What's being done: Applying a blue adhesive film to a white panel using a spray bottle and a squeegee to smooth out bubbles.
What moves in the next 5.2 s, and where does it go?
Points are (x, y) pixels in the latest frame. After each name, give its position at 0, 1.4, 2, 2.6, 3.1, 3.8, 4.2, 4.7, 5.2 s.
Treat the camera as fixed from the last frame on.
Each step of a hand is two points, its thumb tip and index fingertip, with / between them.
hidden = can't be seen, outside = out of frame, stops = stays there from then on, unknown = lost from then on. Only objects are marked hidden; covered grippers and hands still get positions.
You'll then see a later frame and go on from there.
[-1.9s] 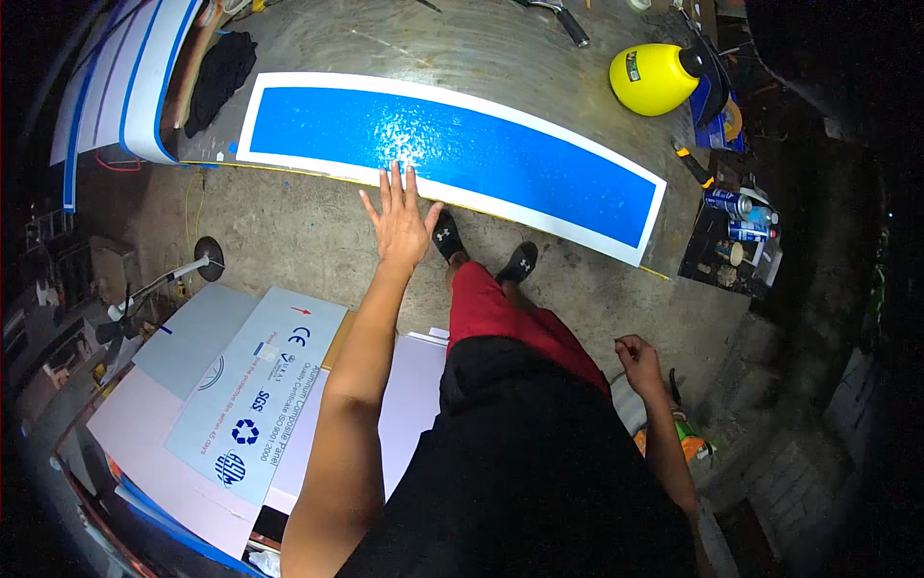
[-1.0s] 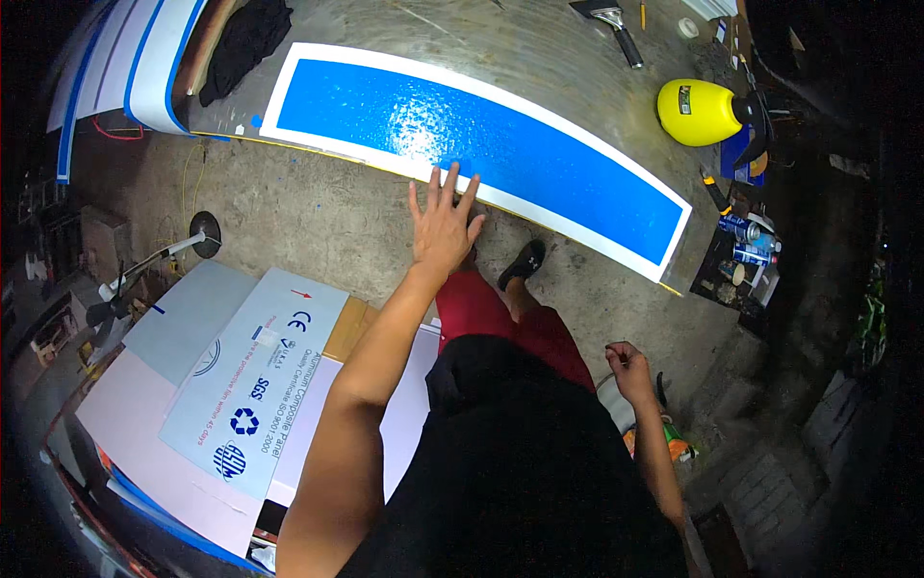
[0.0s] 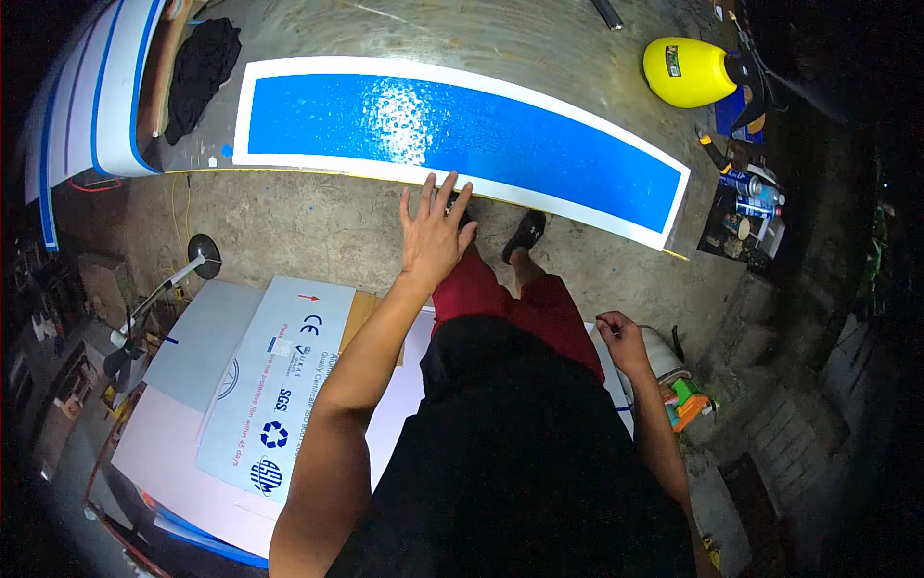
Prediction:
left hand: (472, 225)/(470, 184) (420, 248)/(412, 224) (428, 234)/(417, 193) (418, 225)/(397, 197) (352, 254)/(327, 222) unknown

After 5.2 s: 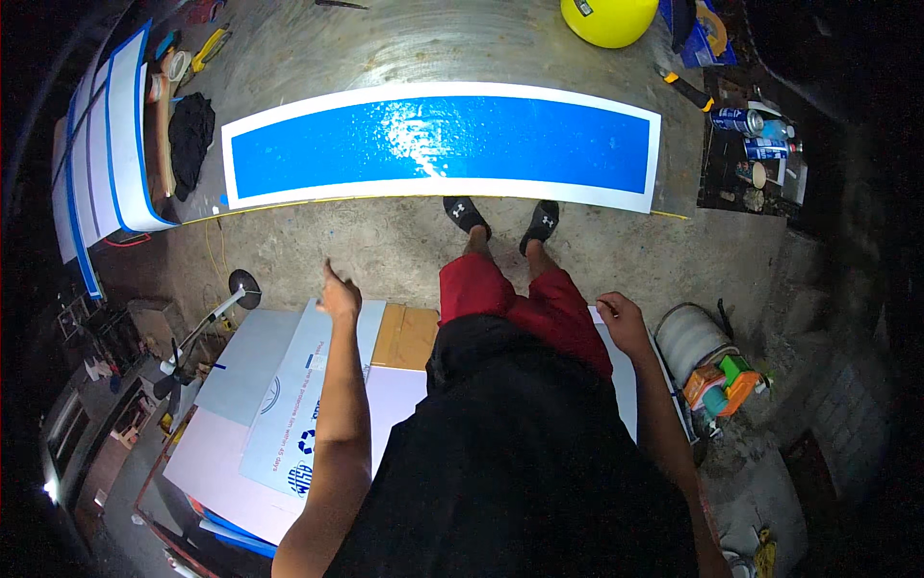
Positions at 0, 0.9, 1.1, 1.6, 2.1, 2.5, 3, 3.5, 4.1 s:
left hand: (351, 286)/(330, 262) (476, 212)/(450, 169) (446, 215)/(416, 176) (433, 232)/(409, 198) (341, 310)/(325, 297) (378, 296)/(340, 275) (454, 206)/(418, 166) (439, 207)/(401, 172) (452, 177)/(412, 139)

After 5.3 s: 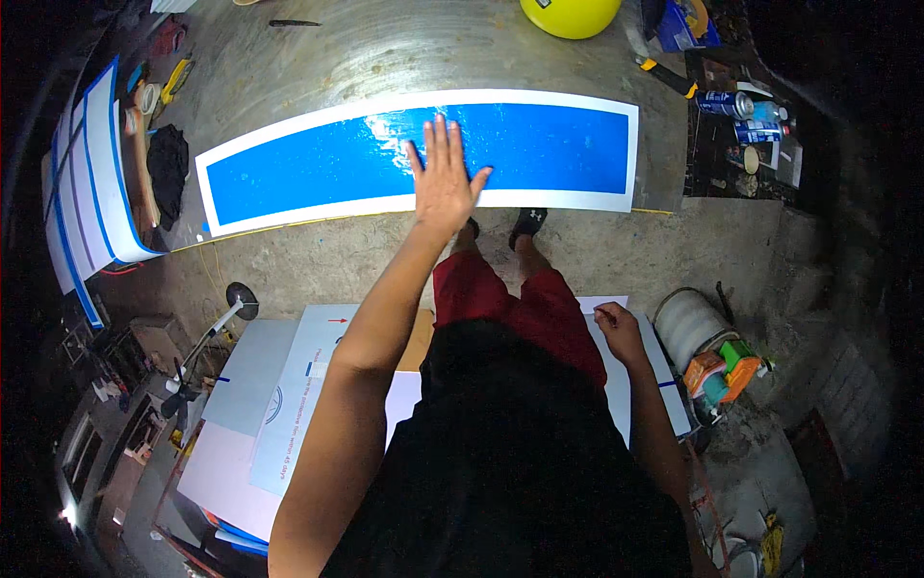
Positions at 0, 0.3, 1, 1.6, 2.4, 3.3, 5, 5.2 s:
right hand: (597, 315)/(598, 312) (607, 318)/(608, 314) (601, 318)/(602, 315) (601, 323)/(601, 319) (617, 329)/(616, 327) (618, 331)/(616, 327) (574, 287)/(576, 286) (565, 286)/(565, 284)

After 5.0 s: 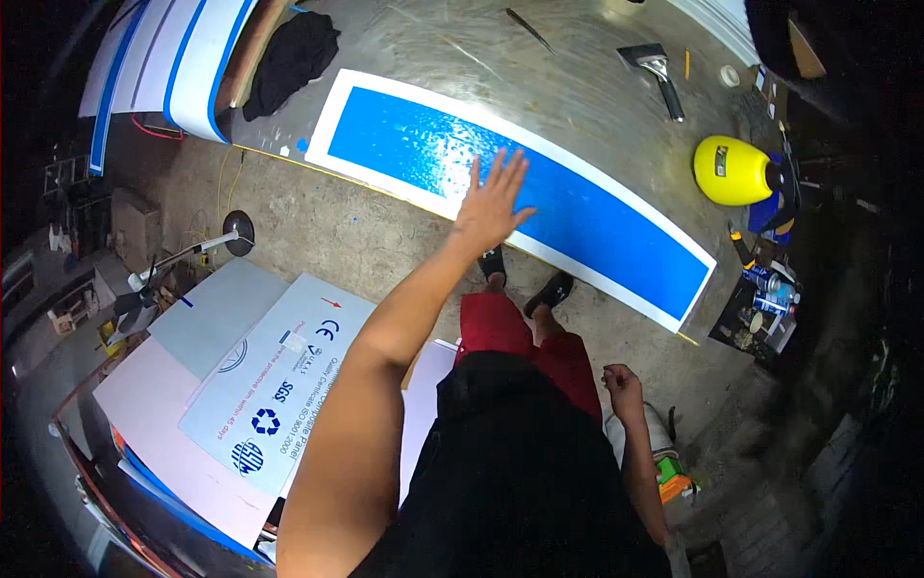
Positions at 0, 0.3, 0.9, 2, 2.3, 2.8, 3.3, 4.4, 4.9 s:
right hand: (606, 371)/(605, 370) (600, 367)/(599, 366) (601, 366)/(599, 363) (595, 363)/(592, 359) (595, 365)/(593, 360) (589, 365)/(587, 364) (589, 376)/(589, 372) (629, 399)/(628, 394) (637, 397)/(637, 393)

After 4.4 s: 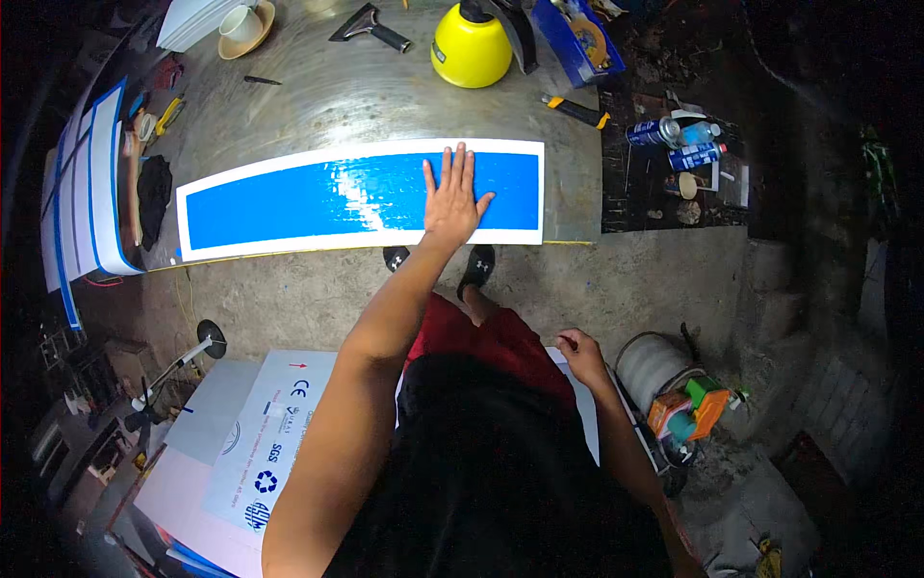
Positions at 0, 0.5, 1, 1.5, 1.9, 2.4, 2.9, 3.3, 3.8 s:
blue adhesive film strip: (361, 194) (361, 194) (361, 194) (361, 194) (361, 194) (354, 193) (354, 192) (295, 149) (124, 140)
left hand: (493, 193)/(469, 151) (547, 219)/(534, 175) (528, 252)/(527, 207) (509, 258)/(503, 217) (506, 256)/(498, 212) (516, 246)/(506, 200) (491, 203)/(483, 193) (294, 169)/(293, 166) unknown
right hand: (558, 341)/(560, 336) (568, 335)/(569, 331) (554, 274)/(552, 266) (537, 229)/(539, 220) (522, 225)/(527, 216) (525, 222)/(525, 216) (523, 217)/(511, 208) (509, 218)/(500, 214) (431, 232)/(423, 231)

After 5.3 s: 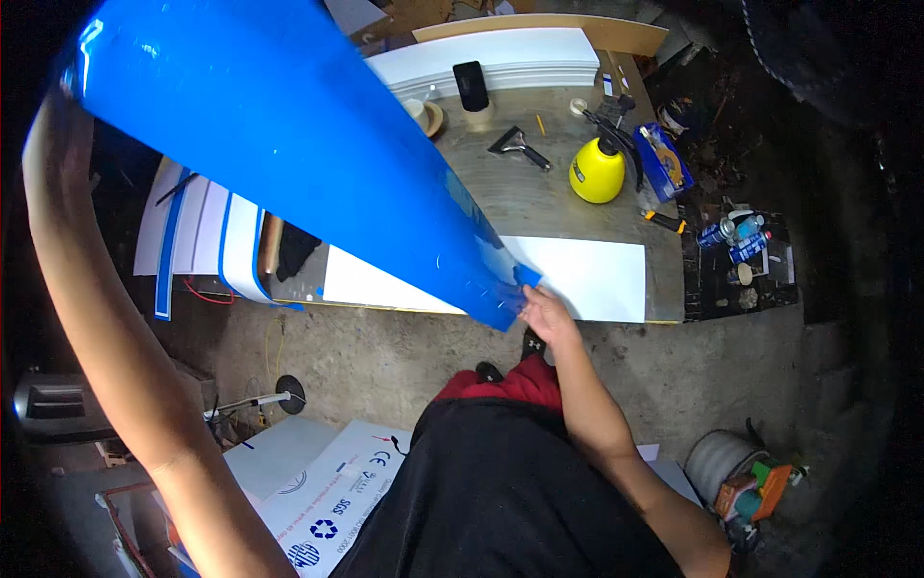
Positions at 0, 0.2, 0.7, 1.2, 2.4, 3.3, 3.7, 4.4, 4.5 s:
blue adhesive film strip: (310, 144) (384, 176) (488, 277) (486, 283) (493, 287) (505, 296) stops
right hand: (526, 286)/(521, 281) (600, 279)/(599, 279) (657, 284)/(659, 284) (661, 298)/(665, 300) (666, 310)/(672, 310) (650, 317)/(655, 322) stops

